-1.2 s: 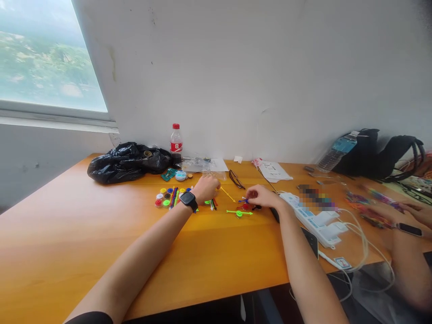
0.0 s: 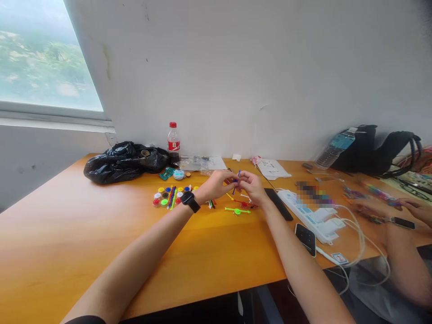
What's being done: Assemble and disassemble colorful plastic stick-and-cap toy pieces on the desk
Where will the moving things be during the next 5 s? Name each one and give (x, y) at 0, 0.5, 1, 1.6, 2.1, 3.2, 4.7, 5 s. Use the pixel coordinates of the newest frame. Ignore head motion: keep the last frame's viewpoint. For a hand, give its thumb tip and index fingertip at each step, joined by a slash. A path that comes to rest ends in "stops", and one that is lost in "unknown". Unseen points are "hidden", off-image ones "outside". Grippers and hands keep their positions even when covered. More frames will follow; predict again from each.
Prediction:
green plastic stick: (237, 211) (237, 211) (237, 211) (237, 211) (237, 211) (237, 210) (247, 200) (243, 207)
blue plastic cap: (237, 183) (229, 183) (227, 182) hidden hidden (220, 189) stops
blue plastic stick: (236, 183) (229, 182) (229, 182) (234, 180) (229, 188) stops
left hand: (237, 184)/(242, 181) (229, 188)/(230, 185) (229, 189)/(228, 186) (226, 180)/(228, 179) (223, 185)/(225, 182) (217, 186)/(220, 178) (231, 213)/(233, 206) (228, 213)/(231, 209)
right hand: (237, 183)/(237, 179) (228, 186)/(228, 182) (227, 187)/(226, 183) (231, 182)/(229, 178) (225, 191)/(226, 190) (239, 217)/(240, 210) (238, 204)/(239, 201) (240, 202)/(244, 201)

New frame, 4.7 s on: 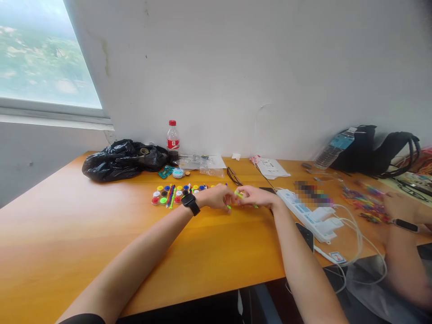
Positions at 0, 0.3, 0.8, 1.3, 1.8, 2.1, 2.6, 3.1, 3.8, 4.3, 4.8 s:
green plastic stick: (246, 199) (242, 206) (241, 197) (236, 199) (236, 199) (236, 199) (236, 199) (234, 200) (232, 202) (230, 182) (236, 190)
white plastic cap: hidden hidden hidden (251, 179) (227, 181) (225, 183) (220, 182) (219, 195) (216, 194) stops
white plastic stick: hidden hidden hidden (251, 176) (227, 182) (225, 183) (230, 178) (227, 188) stops
left hand: (229, 212)/(232, 205) (227, 212)/(230, 208) (232, 210)/(232, 208) (241, 199)/(243, 189) (228, 184)/(230, 182) (227, 185)/(229, 184) (222, 186)/(224, 184) (218, 198)/(220, 199) (216, 192)/(220, 191) (217, 188)/(217, 187) (211, 178)/(213, 179)
right hand: (237, 203)/(238, 200) (239, 201)/(243, 200) (249, 200)/(251, 198) (247, 180)/(250, 178) (227, 181)/(228, 178) (226, 182)/(227, 178) (228, 180)/(225, 177) (230, 190)/(228, 190) (238, 202)/(236, 199) (232, 185)/(233, 186) (241, 202)/(246, 197)

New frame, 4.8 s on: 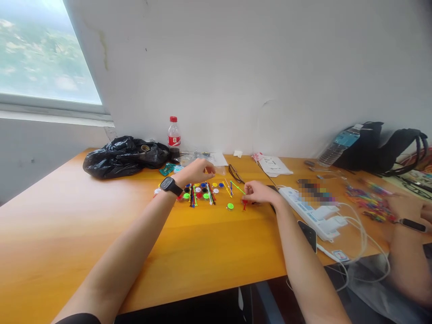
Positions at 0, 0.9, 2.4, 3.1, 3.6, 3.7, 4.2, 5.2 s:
green plastic cap: (230, 206) (230, 206) (230, 206) (230, 206) (224, 197) stops
red plastic cap: (244, 202) (237, 182) (223, 194) hidden hidden hidden (217, 197) (217, 197)
red plastic stick: (244, 203) (236, 180) (235, 185) hidden hidden hidden (234, 191) hidden
black plastic cap: (258, 201) (258, 201) (258, 201) (258, 201) (258, 201) (258, 201) (258, 201) (232, 179)
black plastic stick: (257, 202) (257, 202) (257, 202) (257, 202) (257, 202) (257, 202) (257, 202) (233, 182)
left hand: (213, 175)/(215, 176) (227, 186)/(227, 180) (222, 204)/(224, 202) (223, 197)/(226, 196) (218, 201)/(221, 199) (218, 200)/(221, 199) (221, 187)/(220, 183) (232, 184)/(233, 180)
right hand: (244, 200)/(248, 195) (234, 183)/(233, 176) (240, 190)/(237, 185) (231, 211)/(231, 206) (224, 202)/(225, 199) (223, 201)/(225, 199) (245, 194)/(246, 192) (231, 174)/(233, 181)

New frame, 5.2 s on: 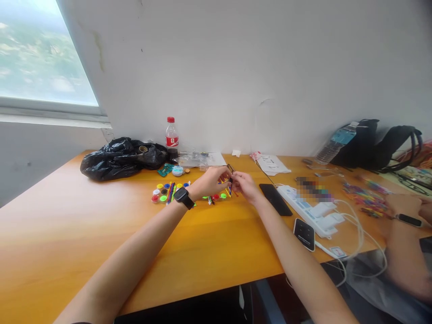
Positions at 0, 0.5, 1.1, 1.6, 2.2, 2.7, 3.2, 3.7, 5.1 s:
black plastic cap: (230, 178) (229, 179) (224, 187) (221, 189) stops
black plastic stick: (232, 181) (231, 182) (231, 186) (229, 187) (228, 190) stops
left hand: (230, 183)/(231, 179) (228, 183)/(229, 181) (225, 190)/(228, 190) (217, 185)/(226, 187) (216, 185)/(224, 187) (205, 156)/(206, 159) (149, 182)/(135, 192) (151, 184)/(145, 194) (154, 182)/(150, 188)
right hand: (229, 174)/(231, 180) (229, 178)/(228, 179) (233, 183)/(231, 181) (228, 187)/(229, 186) (225, 189)/(222, 188) (225, 185)/(223, 186) (227, 184)/(234, 188) (225, 185)/(233, 189) (223, 182)/(219, 184)

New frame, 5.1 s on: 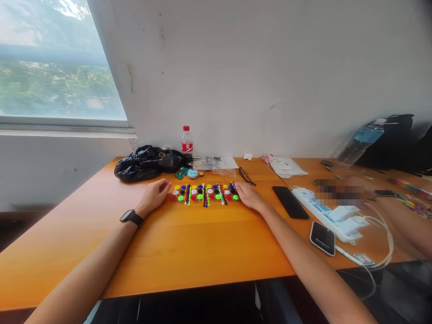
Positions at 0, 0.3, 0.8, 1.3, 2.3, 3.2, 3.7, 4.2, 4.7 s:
yellow plastic cap: (178, 187) (178, 187) (178, 187) (177, 188) (206, 223) stops
left hand: (173, 185)/(169, 190) (170, 181)/(166, 190) (176, 187)/(181, 186) (175, 189)/(178, 188) (208, 223)/(208, 223) (184, 201)/(187, 200) (183, 199)/(181, 201) (187, 194)/(182, 200) (187, 194)/(183, 199)

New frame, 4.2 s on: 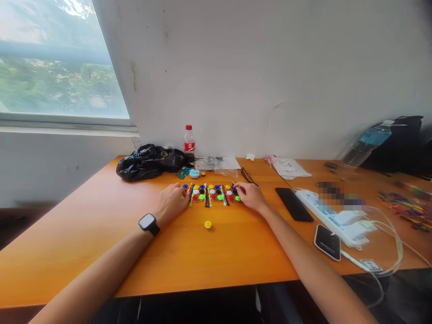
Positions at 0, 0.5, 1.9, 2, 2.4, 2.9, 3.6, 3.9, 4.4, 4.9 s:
yellow plastic stick: hidden hidden (221, 191) (217, 201) (211, 215) stops
left hand: (189, 193)/(184, 199) (189, 194)/(184, 198) (212, 222)/(205, 220) (212, 224)/(206, 216) (212, 221)/(212, 215) (212, 219)/(210, 222) (210, 219)/(208, 224) (209, 219)/(207, 225) (209, 210)/(210, 205) (182, 184)/(182, 194)
right hand: (237, 188)/(233, 189) (237, 188)/(233, 189) (224, 193)/(222, 192) (220, 202)/(219, 199) (212, 216)/(214, 211) (211, 218)/(215, 216) (213, 218)/(215, 217) (213, 218)/(214, 218) (217, 199)/(221, 211) (225, 186)/(229, 198)

